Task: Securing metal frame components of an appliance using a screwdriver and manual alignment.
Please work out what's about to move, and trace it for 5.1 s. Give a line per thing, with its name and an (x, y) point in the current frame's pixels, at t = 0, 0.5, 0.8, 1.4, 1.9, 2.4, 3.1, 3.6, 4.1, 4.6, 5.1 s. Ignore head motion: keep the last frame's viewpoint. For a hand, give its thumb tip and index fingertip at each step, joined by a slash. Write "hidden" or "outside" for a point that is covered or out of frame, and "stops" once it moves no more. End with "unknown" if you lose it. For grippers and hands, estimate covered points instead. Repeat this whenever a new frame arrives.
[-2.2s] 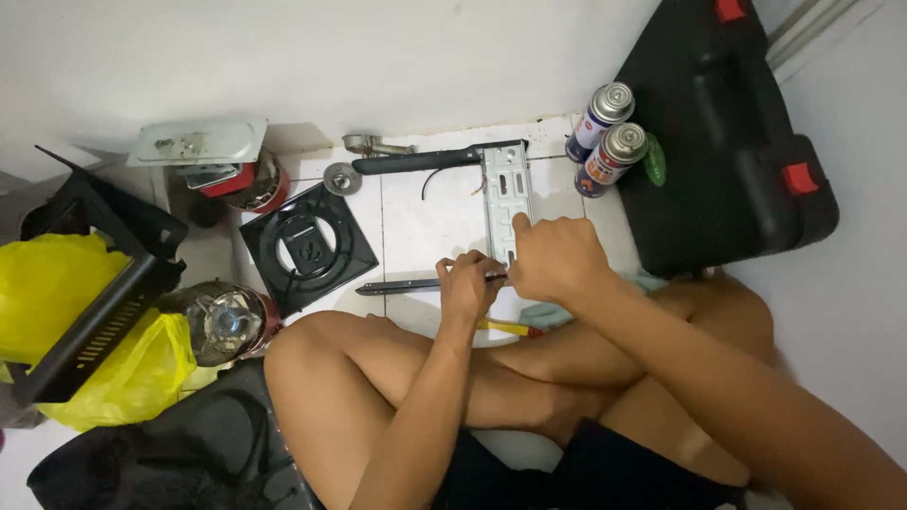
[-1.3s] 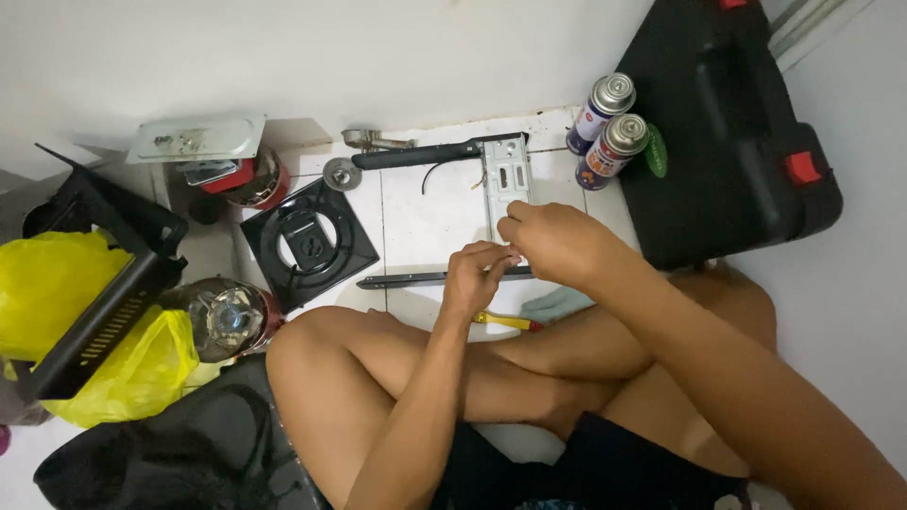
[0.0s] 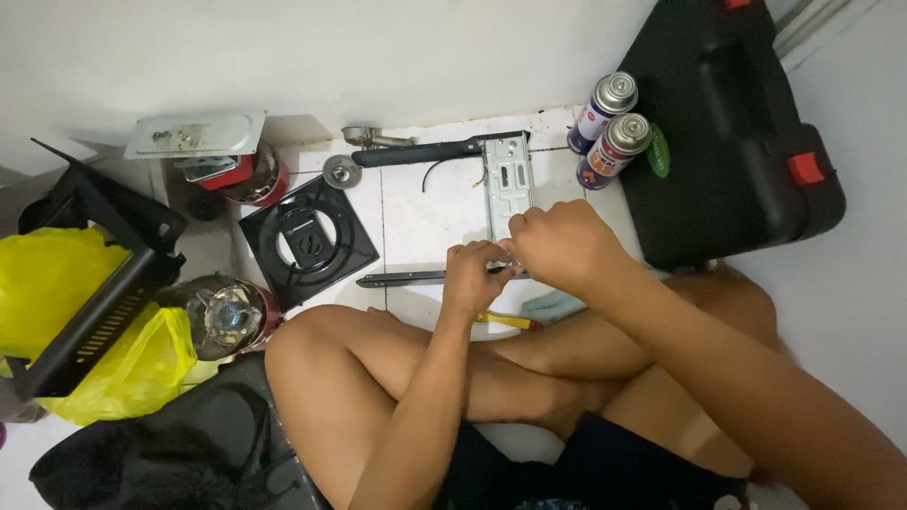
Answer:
red-handled screwdriver: (510, 262) (515, 253) (522, 246) (515, 254) hidden hidden hidden hidden hidden hidden hidden
left hand: (514, 272)/(511, 263) (514, 265)/(515, 260) (505, 271)/(504, 248) (495, 280)/(506, 239) (493, 278)/(504, 243) (493, 279)/(502, 245) (495, 281)/(503, 250) (493, 282)/(494, 270) (488, 280)/(494, 264) (498, 282)/(507, 243) (497, 281)/(509, 240)
right hand: (520, 241)/(536, 238) (518, 234)/(534, 225) (540, 239)/(537, 238) (539, 241)/(538, 245) (541, 244)/(528, 237) (532, 247)/(533, 246) (521, 258)/(522, 255) (512, 255)/(504, 242) (512, 268)/(508, 259) (522, 276)/(519, 251) (521, 265)/(524, 271)

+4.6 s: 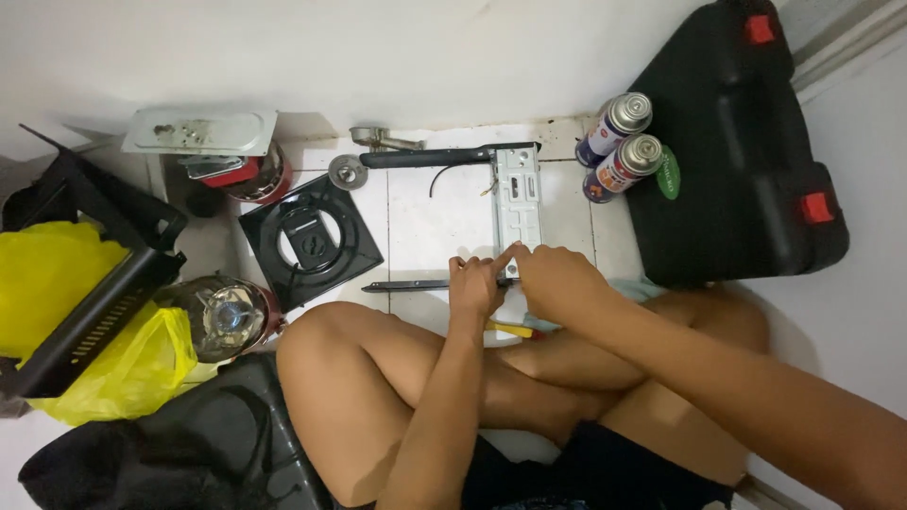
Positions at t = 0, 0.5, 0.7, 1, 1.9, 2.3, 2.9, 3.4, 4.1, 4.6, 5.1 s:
red-handled screwdriver: hidden hidden (542, 256) (615, 270) (618, 304) (616, 302) (617, 304) (631, 300) (599, 282) (588, 278) (568, 274)
left hand: (503, 289)/(514, 250) (502, 288)/(516, 248) (511, 292)/(515, 250) (511, 282)/(513, 266) (515, 280)/(511, 276) (512, 281)/(510, 273) (529, 291)/(529, 274) (532, 287)/(536, 268) (534, 289)/(533, 275) stops
right hand: (535, 287)/(532, 262) (533, 276)/(535, 281) (560, 261)/(566, 269) (639, 271)/(638, 269) (630, 320)/(637, 315) (629, 317)/(638, 314) (627, 322)/(633, 310) (632, 314)/(641, 299) (597, 279)/(606, 271) (582, 280)/(591, 269) (564, 264)/(584, 269)

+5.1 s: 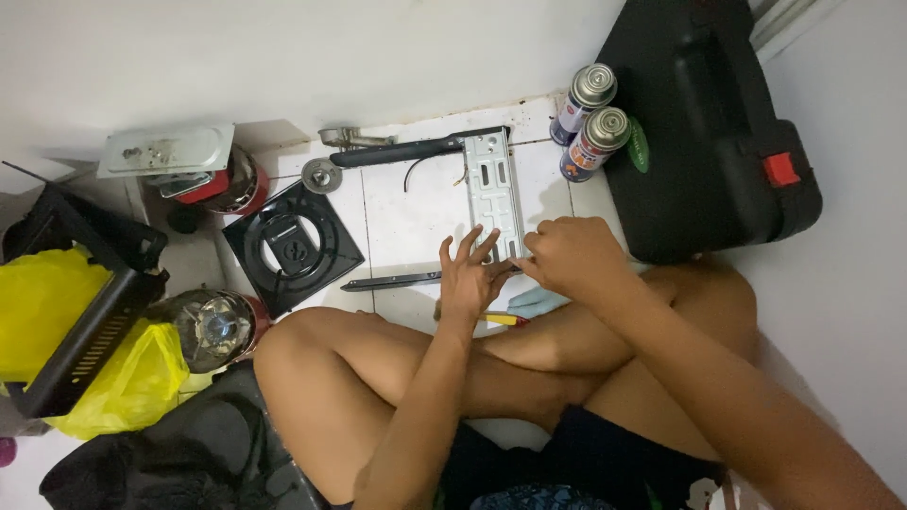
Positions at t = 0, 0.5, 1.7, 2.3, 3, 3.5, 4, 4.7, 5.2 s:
left hand: (512, 272)/(512, 263) (514, 271)/(513, 262) (517, 270)/(515, 265) (514, 269)/(510, 267) (504, 282)/(511, 240) stops
right hand: (524, 251)/(546, 254) (533, 240)/(535, 240) (533, 245)/(535, 259) (520, 256)/(522, 262) (546, 264)/(536, 240) (544, 265)/(542, 266) (538, 253)/(535, 259) (547, 257)/(547, 242) (555, 252)/(556, 261)

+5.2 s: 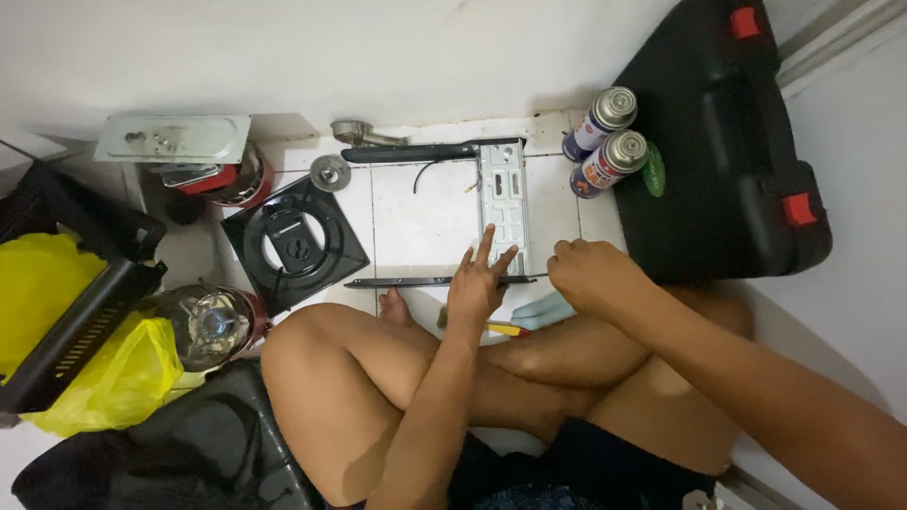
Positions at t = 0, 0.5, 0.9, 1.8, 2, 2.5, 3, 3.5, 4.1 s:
red-handled screwdriver: (544, 275) (537, 275) (555, 275) (534, 278) (533, 278) (532, 279) (504, 278) hidden hidden
left hand: (502, 288)/(515, 251) (502, 288)/(517, 249) (496, 287)/(509, 246) (498, 287)/(509, 252) (499, 288)/(509, 252) (495, 287)/(510, 251) (493, 285)/(506, 253) (494, 285)/(501, 263) (485, 287)/(496, 265)
right hand: (570, 267)/(571, 276) (560, 270)/(558, 253) (572, 274)/(567, 263) (546, 281)/(549, 282) (546, 282)/(548, 283) (549, 289)/(545, 282) (524, 287)/(520, 287) (531, 281)/(515, 259) (517, 273)/(506, 259)

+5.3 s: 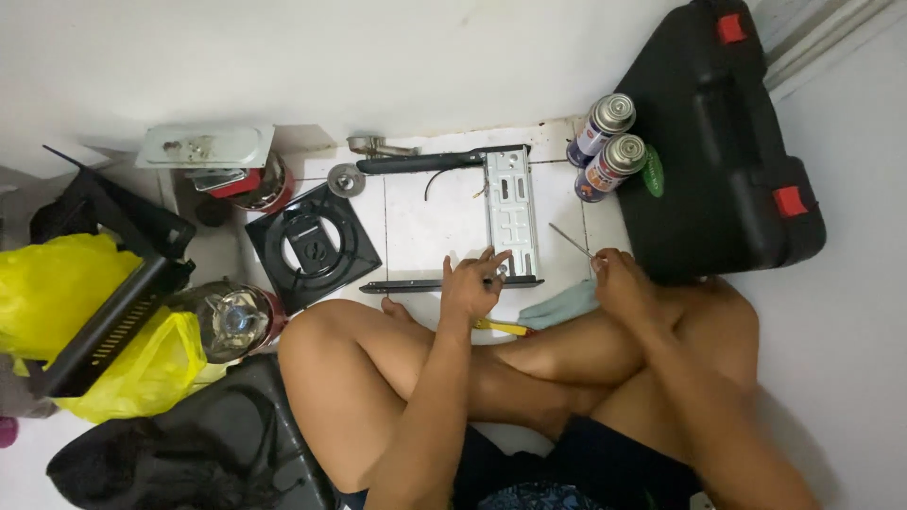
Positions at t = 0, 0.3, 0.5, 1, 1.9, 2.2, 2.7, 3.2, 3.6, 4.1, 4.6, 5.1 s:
silver metal stove frame with black side panels: (510, 211) (515, 213) (515, 209) (516, 210) (531, 235) (460, 222) (440, 226) (442, 221) (440, 222) (430, 220) (422, 218) (420, 219)
red-handled screwdriver: (584, 249) (592, 245) (607, 243) (619, 239) stops
left hand: (498, 280)/(508, 253) (521, 263)/(490, 224) (548, 239)/(486, 207) (539, 235)/(491, 219) (509, 256)/(497, 227) (416, 227)/(457, 219) (396, 240)/(419, 233) (414, 235)/(433, 240) (413, 236)/(422, 252) (353, 260)/(384, 264) (376, 246)/(375, 271) (411, 243)/(394, 243)
right hand: (600, 267)/(598, 258) (599, 274)/(603, 272) (601, 272)/(608, 269) (590, 267)/(610, 259) (593, 247)/(618, 242) (591, 239)/(562, 261) (579, 250)/(560, 272) (589, 237)/(576, 260) (609, 227)/(584, 253) (583, 251)/(577, 247) (557, 281)/(556, 262) (559, 262)/(563, 261)

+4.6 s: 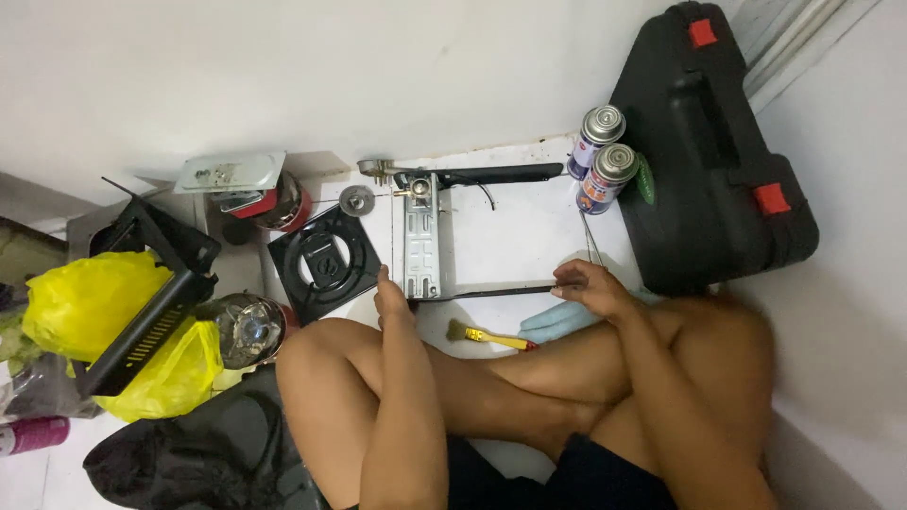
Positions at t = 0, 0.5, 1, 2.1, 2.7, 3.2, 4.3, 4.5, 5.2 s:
silver metal stove frame with black side panels: (422, 238) (419, 239) (420, 237) (443, 230) (437, 224) (446, 226) (514, 210) (497, 221) (479, 184)
left hand: (380, 265)/(384, 290) (410, 261)/(396, 262) (435, 264)/(430, 252) (441, 261)/(432, 253) (442, 261)/(432, 252) (449, 260)/(441, 254) (523, 258)/(511, 246) (520, 257)/(510, 246) (512, 218)/(510, 212)
right hand: (554, 295)/(555, 277) (557, 277)/(564, 277) (561, 278)/(565, 279) (561, 269)/(564, 274) (591, 273)/(558, 277) (498, 322)/(507, 284) (538, 246)/(560, 244) (546, 238)/(572, 225) (526, 190)/(548, 165)

